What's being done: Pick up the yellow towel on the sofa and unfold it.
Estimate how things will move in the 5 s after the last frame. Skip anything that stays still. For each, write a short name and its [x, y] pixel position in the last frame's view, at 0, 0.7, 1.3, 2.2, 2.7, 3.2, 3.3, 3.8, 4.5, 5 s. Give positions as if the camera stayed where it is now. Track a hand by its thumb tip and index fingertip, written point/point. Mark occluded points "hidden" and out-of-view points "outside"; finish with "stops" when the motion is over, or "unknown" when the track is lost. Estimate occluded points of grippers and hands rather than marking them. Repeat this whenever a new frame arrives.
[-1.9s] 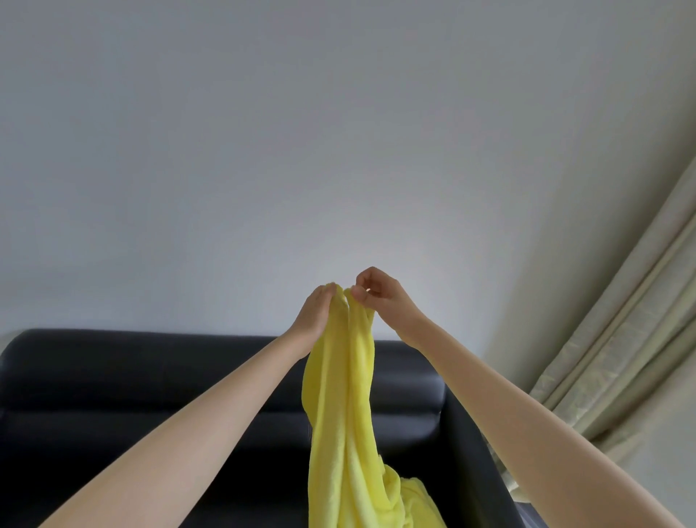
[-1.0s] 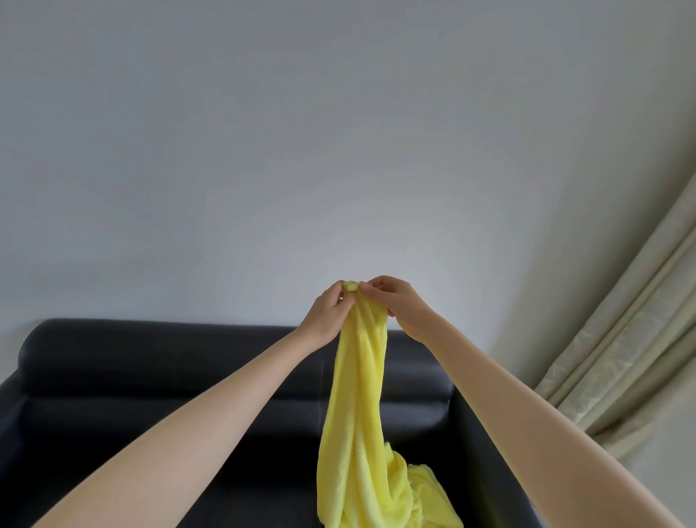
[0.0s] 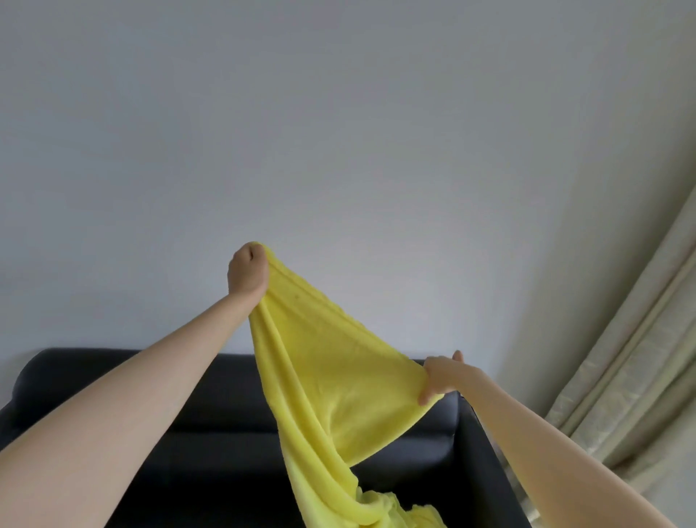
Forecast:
yellow towel: [332, 397] [366, 354] [341, 359] [367, 362] [355, 385] [354, 391] [351, 392] [334, 376] [386, 309] [341, 353]
left hand: [251, 250]/[262, 262] [226, 267]/[228, 269] [212, 271]/[228, 266] [257, 272]/[258, 265] [371, 256]/[364, 250] [353, 251]/[353, 257] [347, 247]/[346, 253] [297, 218]/[296, 223] [228, 212]/[227, 217] [193, 214]/[196, 221]
right hand: [419, 402]/[428, 383] [449, 247]/[441, 244] [448, 220]/[455, 214] [455, 207]/[461, 205] [366, 259]/[374, 254] [351, 274]/[368, 265] [348, 277]/[362, 271] [356, 377]/[349, 352] [445, 209]/[439, 207] [394, 246]/[404, 260]

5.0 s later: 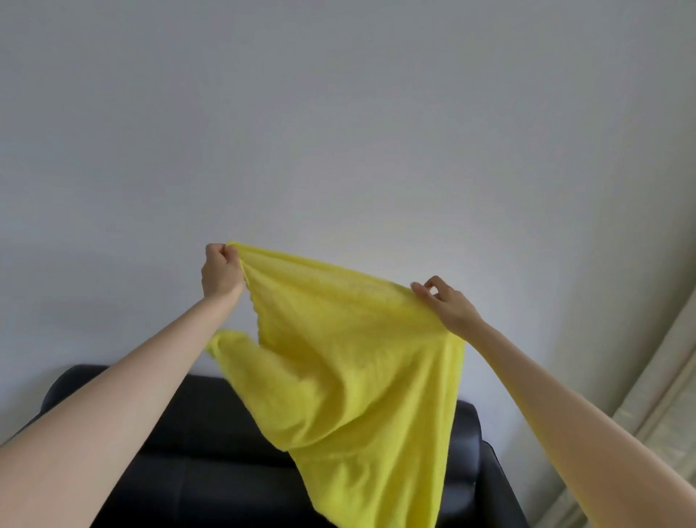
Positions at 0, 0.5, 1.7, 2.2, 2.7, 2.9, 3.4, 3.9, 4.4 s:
yellow towel: [359, 386] [312, 399] [320, 428] [311, 395] [363, 317] [362, 429] [331, 449] [410, 400] [329, 510]
left hand: [228, 247]/[230, 253] [223, 225]/[225, 229] [341, 288]/[335, 283] [303, 232]/[295, 231] [256, 229]/[248, 230] [247, 317]/[238, 317] [280, 344]/[275, 338] [280, 333]/[260, 339] [248, 362]/[247, 363]
right hand: [414, 283]/[423, 296] [377, 410]/[382, 394] [355, 332]/[350, 330] [343, 412]/[335, 402] [473, 192]/[472, 189] [413, 359]/[428, 368] [433, 380]/[437, 380] [445, 300]/[450, 317] [435, 405]/[439, 397]

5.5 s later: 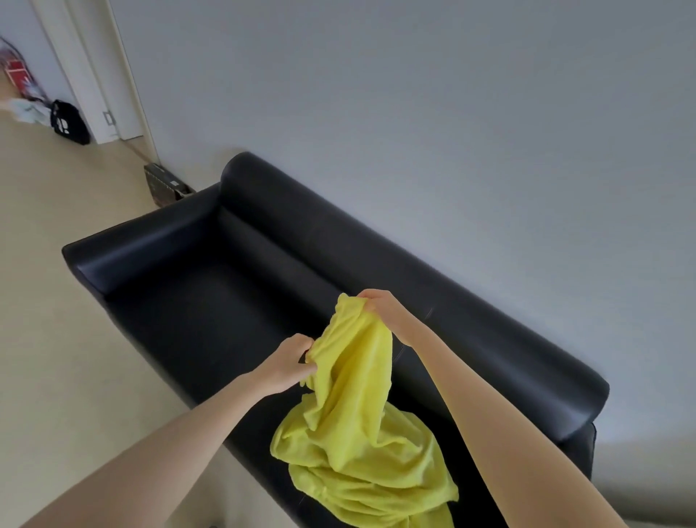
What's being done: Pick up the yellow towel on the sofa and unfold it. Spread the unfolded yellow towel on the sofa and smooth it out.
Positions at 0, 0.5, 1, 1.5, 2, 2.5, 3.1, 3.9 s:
yellow towel: [359, 430] [304, 368] [253, 325] [242, 302] [216, 286] [201, 279] [194, 285] [192, 286]
left hand: [318, 366]/[315, 358] [275, 290]/[270, 292] [216, 257]/[215, 268] [216, 281]/[215, 274] [181, 267]/[177, 278] [167, 291]/[164, 294] [148, 293]/[143, 298] [138, 281]/[137, 287]
right hand: [364, 308]/[352, 307] [293, 271]/[299, 280] [248, 247]/[243, 248] [230, 244]/[230, 250] [221, 242]/[222, 249] [214, 233]/[216, 239] [214, 243]/[211, 240] [211, 238]/[212, 238]

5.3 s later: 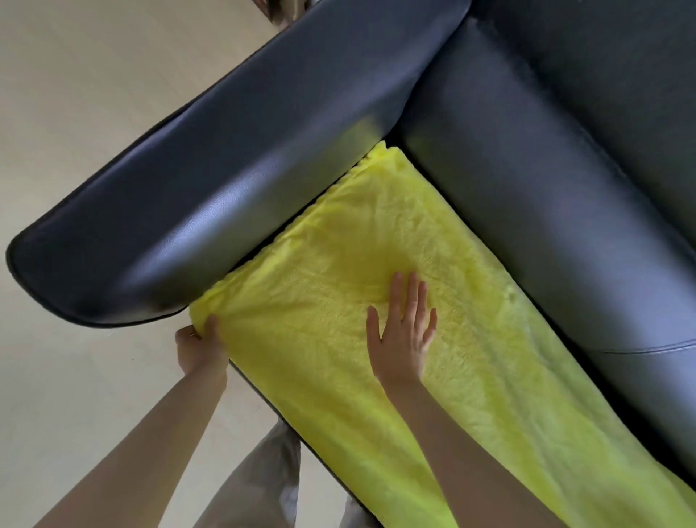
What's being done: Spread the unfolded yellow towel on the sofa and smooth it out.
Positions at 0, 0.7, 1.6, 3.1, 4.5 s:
yellow towel: [435, 381] [483, 446] outside outside outside
left hand: [212, 316]/[204, 332] [372, 391]/[335, 351] outside outside outside
right hand: [374, 307]/[402, 277] [448, 412]/[480, 383] outside outside outside

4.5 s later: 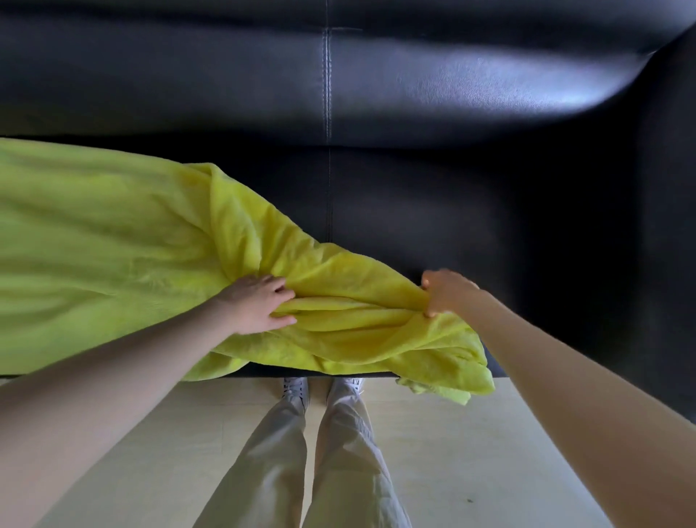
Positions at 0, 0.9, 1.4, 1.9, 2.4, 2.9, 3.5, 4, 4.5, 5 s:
yellow towel: [207, 267] [222, 265] [227, 266] [226, 265] [195, 241] [197, 238] [236, 236] [274, 228] [254, 238] [266, 246]
left hand: [296, 319]/[295, 292] [343, 337]/[341, 281] [322, 348]/[368, 308] [314, 309]/[329, 295] [276, 283]/[306, 247] [281, 247]/[281, 235] [317, 240]/[316, 232] [231, 117]/[221, 118] [379, 299]/[368, 278] [359, 352]/[350, 353]
right hand: [433, 312]/[424, 287] [481, 273]/[509, 250] [456, 313]/[482, 290] [450, 277]/[452, 289] [448, 343]/[468, 304] [508, 236]/[511, 208] [456, 257]/[469, 270] [552, 228]/[551, 223] [552, 288]/[540, 292] [503, 397]/[500, 395]

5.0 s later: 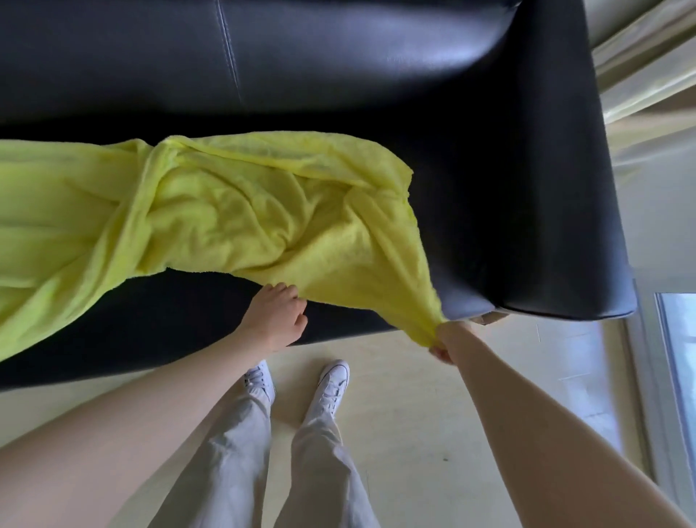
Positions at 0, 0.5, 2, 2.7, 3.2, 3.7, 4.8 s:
yellow towel: [190, 218] [206, 221] [197, 223] [186, 232] [184, 240] [199, 231] [295, 220]
left hand: [300, 311]/[293, 314] [307, 285]/[308, 285] [272, 265]/[280, 270] [239, 326]/[243, 318] [247, 343]/[244, 347] [248, 340]/[232, 315] [309, 319]/[301, 267]
right hand: [443, 333]/[442, 334] [412, 299]/[411, 293] [433, 279]/[442, 258] [371, 284]/[357, 246] [379, 250]/[377, 220] [386, 236]/[384, 202] [462, 265]/[471, 249]

